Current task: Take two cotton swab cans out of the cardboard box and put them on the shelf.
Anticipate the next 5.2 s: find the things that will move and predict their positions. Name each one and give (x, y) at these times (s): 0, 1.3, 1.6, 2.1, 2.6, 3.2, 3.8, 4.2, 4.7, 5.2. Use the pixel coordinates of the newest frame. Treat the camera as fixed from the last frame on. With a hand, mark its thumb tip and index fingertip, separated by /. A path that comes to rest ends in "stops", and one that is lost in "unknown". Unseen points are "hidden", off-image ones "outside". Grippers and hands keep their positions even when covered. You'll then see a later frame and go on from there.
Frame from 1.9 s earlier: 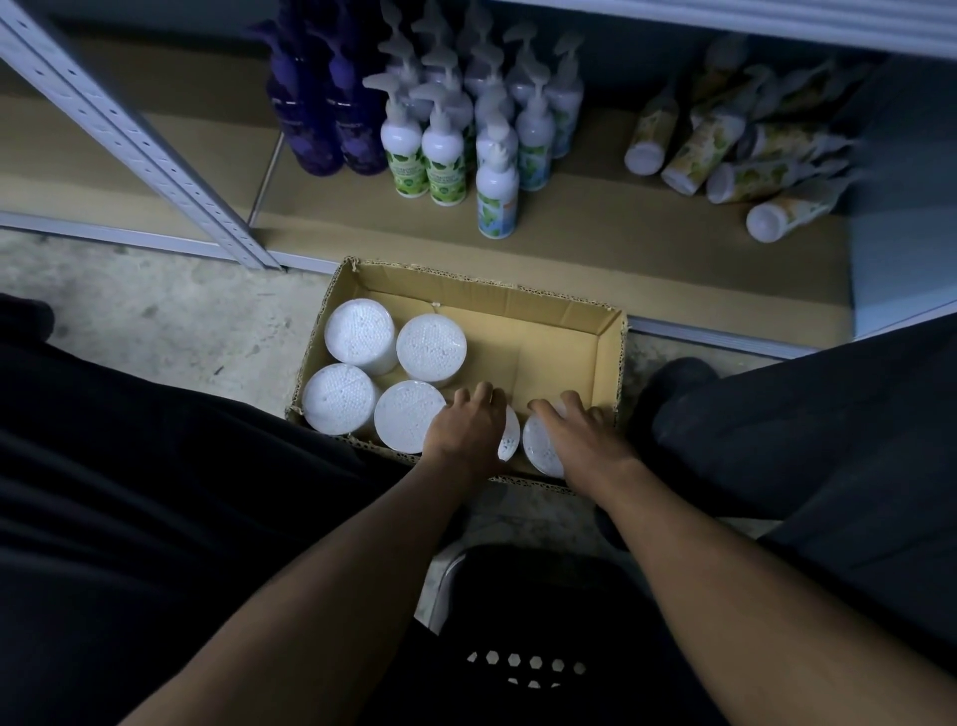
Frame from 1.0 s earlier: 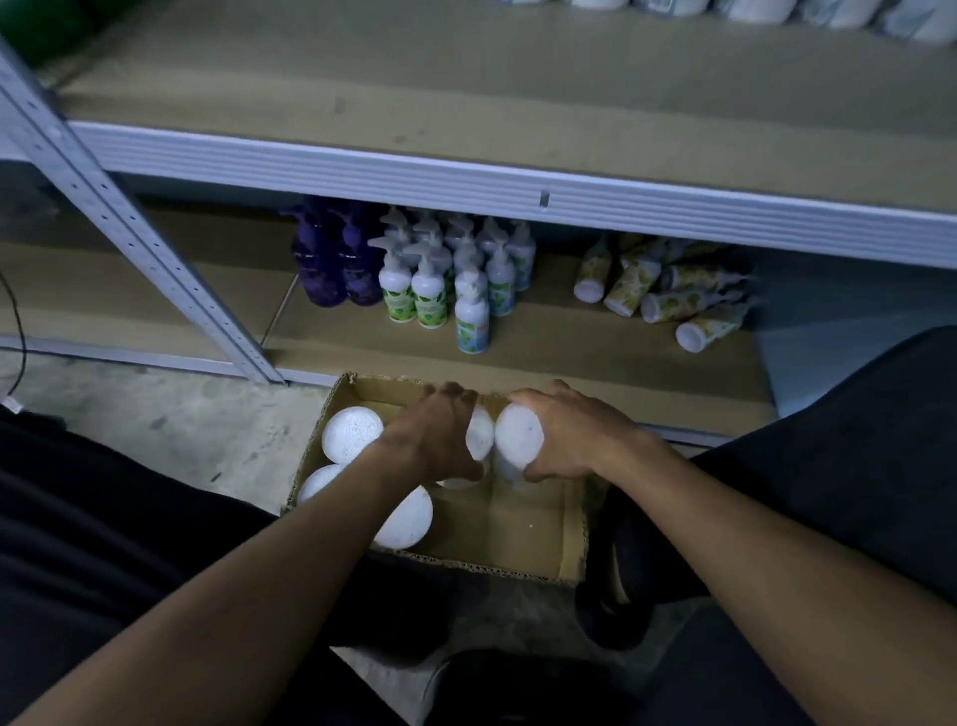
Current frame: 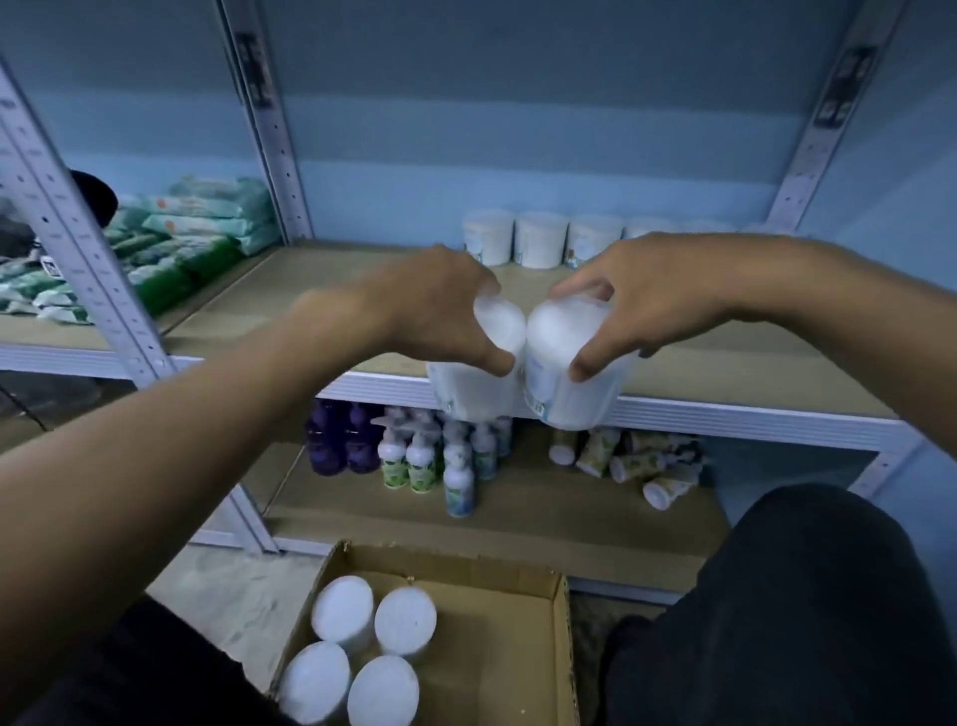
white cotton swab can: (478, 364) (515, 334) (517, 336) (597, 326) (680, 310) (718, 292) (727, 284) (726, 281) (733, 272) (715, 274)
white cotton swab can: (574, 364) (591, 356) (588, 358) (656, 357) (734, 349) (770, 331) (780, 309) (778, 305) (778, 302) (794, 281)
left hand: (514, 361)/(495, 302) (550, 339)/(546, 293) (543, 333)/(547, 291) (622, 324)/(625, 285) (704, 308)/(708, 273) (746, 285)/(744, 257) (761, 276)/(755, 247) (761, 271)/(749, 244) (735, 266)/(741, 241) (688, 285)/(694, 244)
right hand: (565, 371)/(546, 296) (576, 347)/(561, 290) (587, 342)/(566, 289) (664, 337)/(644, 286) (748, 322)/(729, 275) (784, 301)/(764, 260) (795, 290)/(774, 257) (786, 287)/(772, 252) (774, 286)/(774, 236) (714, 300)/(716, 251)

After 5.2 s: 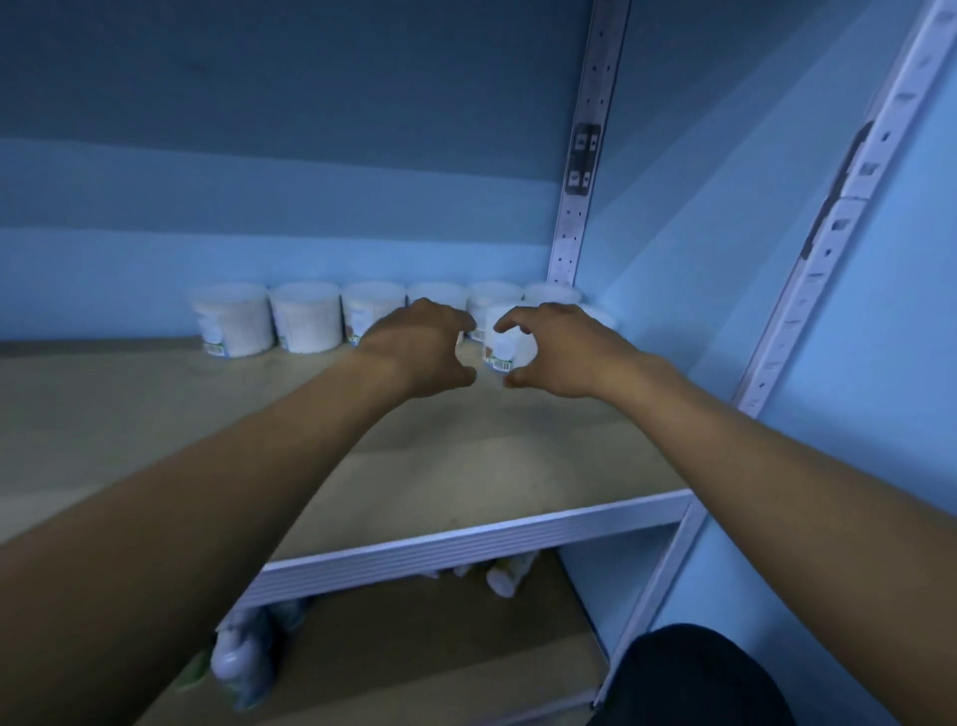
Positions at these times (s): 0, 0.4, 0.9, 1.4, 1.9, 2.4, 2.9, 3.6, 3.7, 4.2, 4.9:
white cotton swab can: outside outside outside outside outside outside outside outside outside outside (213, 501)
white cotton swab can: outside outside outside outside outside outside outside outside outside outside (382, 492)
left hand: (472, 368)/(474, 317) (318, 508)/(325, 428) outside/(64, 702) outside outside outside outside outside outside outside (275, 479)/(265, 373)
right hand: (502, 383)/(497, 324) (364, 505)/(353, 422) outside/(128, 669) outside outside outside outside outside outside outside (364, 518)/(334, 410)

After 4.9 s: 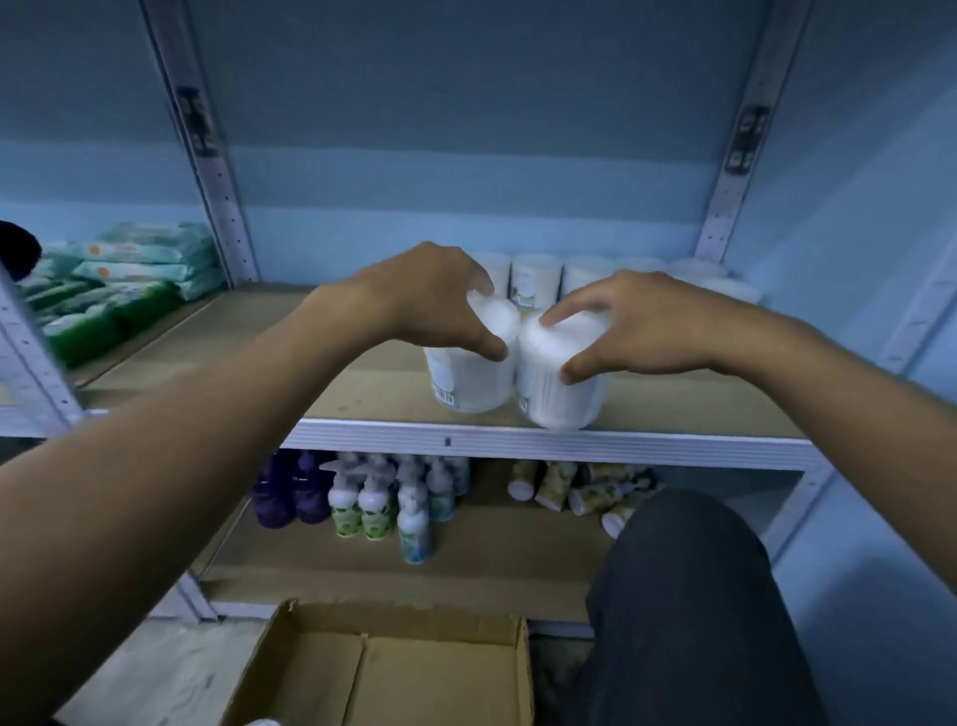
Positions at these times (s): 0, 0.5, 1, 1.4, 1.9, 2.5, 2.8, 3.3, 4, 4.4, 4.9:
white cotton swab can: (473, 356) (554, 364) (552, 367) (546, 366) (539, 338) (540, 315) (542, 309) stops
white cotton swab can: (564, 370) (634, 376) (630, 376) (619, 371) (602, 341) (598, 317) (597, 311) stops
left hand: (507, 347)/(493, 293) (586, 364)/(572, 312) (592, 367)/(575, 315) (572, 367)/(573, 327) (565, 330)/(562, 299) (563, 309)/(559, 283) (563, 304)/(560, 279) (565, 300)/(560, 275) (545, 310)/(548, 274) (473, 363)/(476, 322) (314, 535)/(333, 466)
right hand: (559, 373)/(538, 316) (626, 378)/(615, 334) (619, 390)/(613, 338) (622, 369)/(602, 335) (603, 339)/(589, 308) (592, 318)/(583, 291) (593, 308)/(586, 283) (595, 302)/(588, 277) (584, 308)/(577, 277) (507, 373)/(504, 331) (384, 537)/(377, 465)

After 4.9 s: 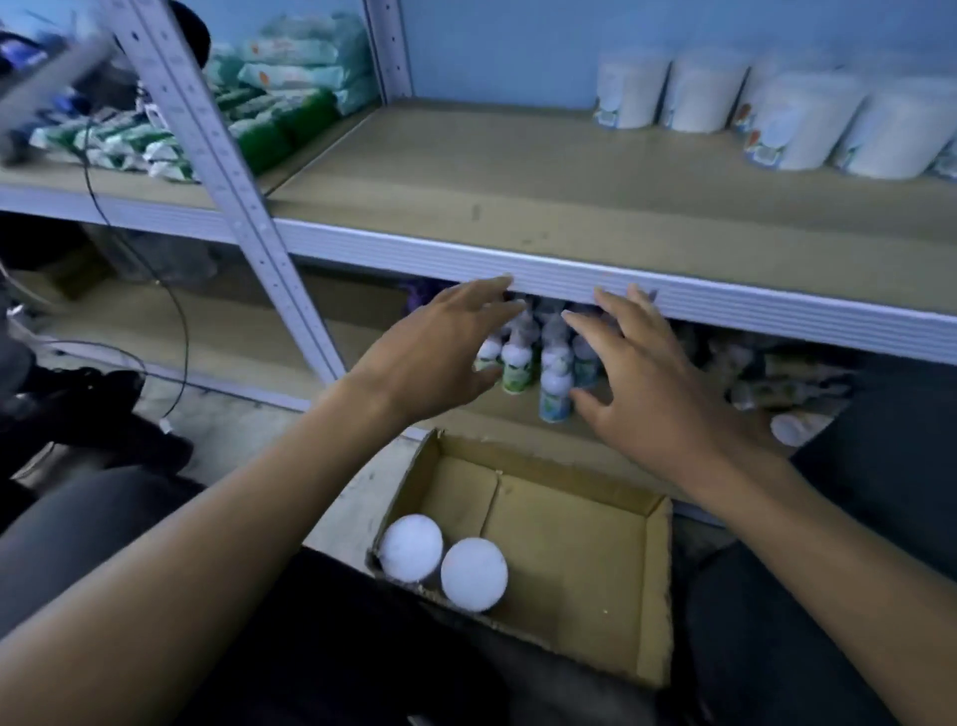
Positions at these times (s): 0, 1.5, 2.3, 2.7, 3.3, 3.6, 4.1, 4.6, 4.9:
white cotton swab can: (411, 549) (427, 549) (429, 534) (431, 495) (456, 379) (535, 249) (643, 136) (647, 164) (649, 157)
white cotton swab can: (474, 575) (465, 571) (471, 557) (478, 516) (548, 405) (691, 257) (801, 130) (779, 156) (776, 160)
left hand: (499, 370)/(521, 301) (430, 581)/(437, 511) (434, 554)/(432, 494) (440, 520)/(432, 446) (497, 385)/(474, 331) (591, 240)/(538, 178) (696, 139)/(633, 110) (699, 161)/(662, 103) (682, 173)/(670, 90)
right hand: (572, 387)/(572, 307) (489, 587)/(457, 536) (481, 589)/(467, 520) (483, 549)/(471, 473) (544, 419)/(513, 330) (677, 285)/(620, 170) (788, 173)/(727, 83) (785, 196)/(723, 119) (725, 192)/(713, 109)

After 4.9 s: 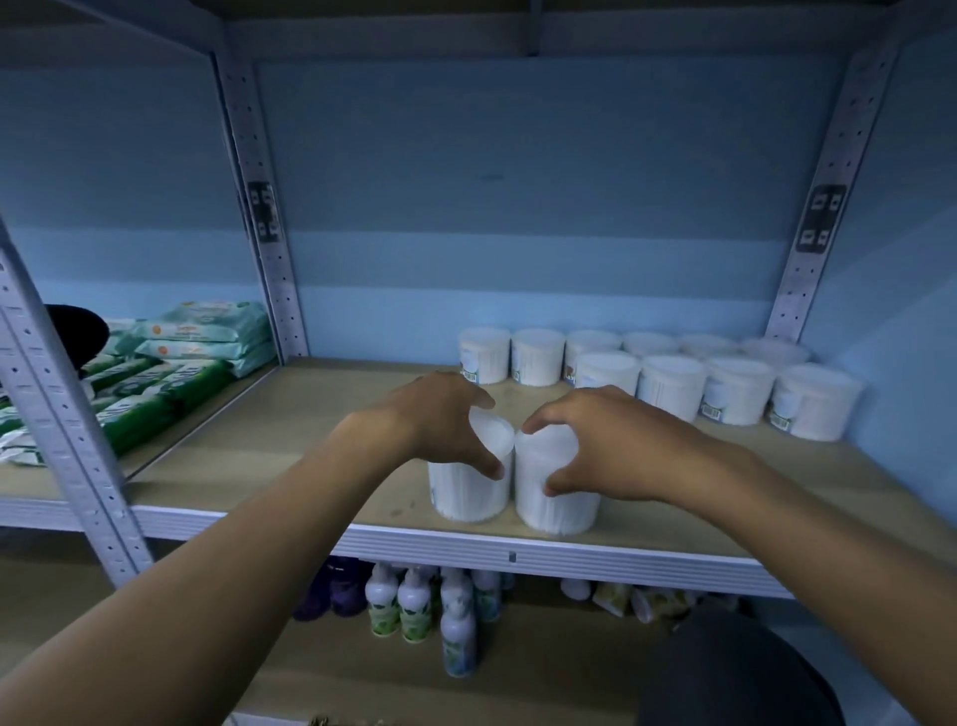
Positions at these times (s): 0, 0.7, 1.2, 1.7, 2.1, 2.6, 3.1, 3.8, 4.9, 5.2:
white cotton swab can: (471, 470) (474, 446) (474, 410) (478, 391) (482, 385) stops
white cotton swab can: (556, 479) (549, 449) (538, 411) (537, 394) (540, 387) (540, 385) stops
left hand: (505, 469)/(492, 397) (495, 442)/(493, 402) (497, 403)/(490, 373) (500, 386)/(492, 360) (503, 378)/(494, 355) (505, 375)/(495, 351) (519, 382)/(511, 354) (668, 400)/(666, 353) (754, 407)/(749, 364) (762, 404)/(754, 365)
right hand: (535, 490)/(517, 421) (556, 445)/(527, 416) (541, 402)/(520, 372) (539, 387)/(525, 369) (544, 379)/(525, 365) (547, 373)/(525, 357) (570, 385)/(559, 344) (729, 406)/(725, 356) (790, 406)/(782, 363) (796, 406)/(784, 366)

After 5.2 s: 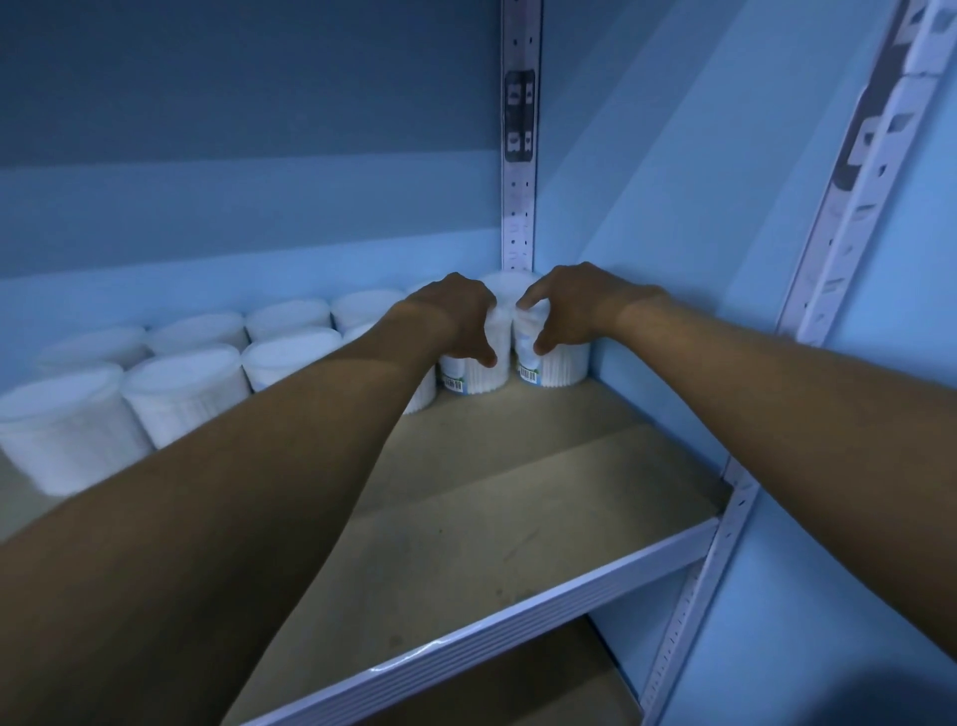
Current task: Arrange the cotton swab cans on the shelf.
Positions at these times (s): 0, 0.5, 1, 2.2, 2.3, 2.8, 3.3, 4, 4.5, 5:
white cotton swab can: (476, 355) (487, 369) (496, 412) (519, 489) (514, 488) (525, 497) stops
white cotton swab can: (552, 347) (566, 361) (587, 399) (628, 459) (628, 455) (630, 447) (642, 447) (640, 447) stops
left hand: (498, 357)/(487, 309) (512, 377)/(500, 318) (524, 426)/(507, 353) (579, 531)/(539, 389) (572, 512)/(527, 373) (598, 521)/(509, 414) (587, 482)/(531, 366) (629, 471)/(537, 378) (605, 482)/(538, 411) (587, 489)/(547, 385)
right hand: (534, 350)/(517, 303) (551, 368)/(529, 314) (577, 407)/(547, 342) (606, 487)/(585, 392) (592, 479)/(589, 387) (646, 482)/(584, 384) (607, 453)/(586, 368) (667, 470)/(581, 399) (634, 454)/(581, 389) (633, 455)/(580, 390)

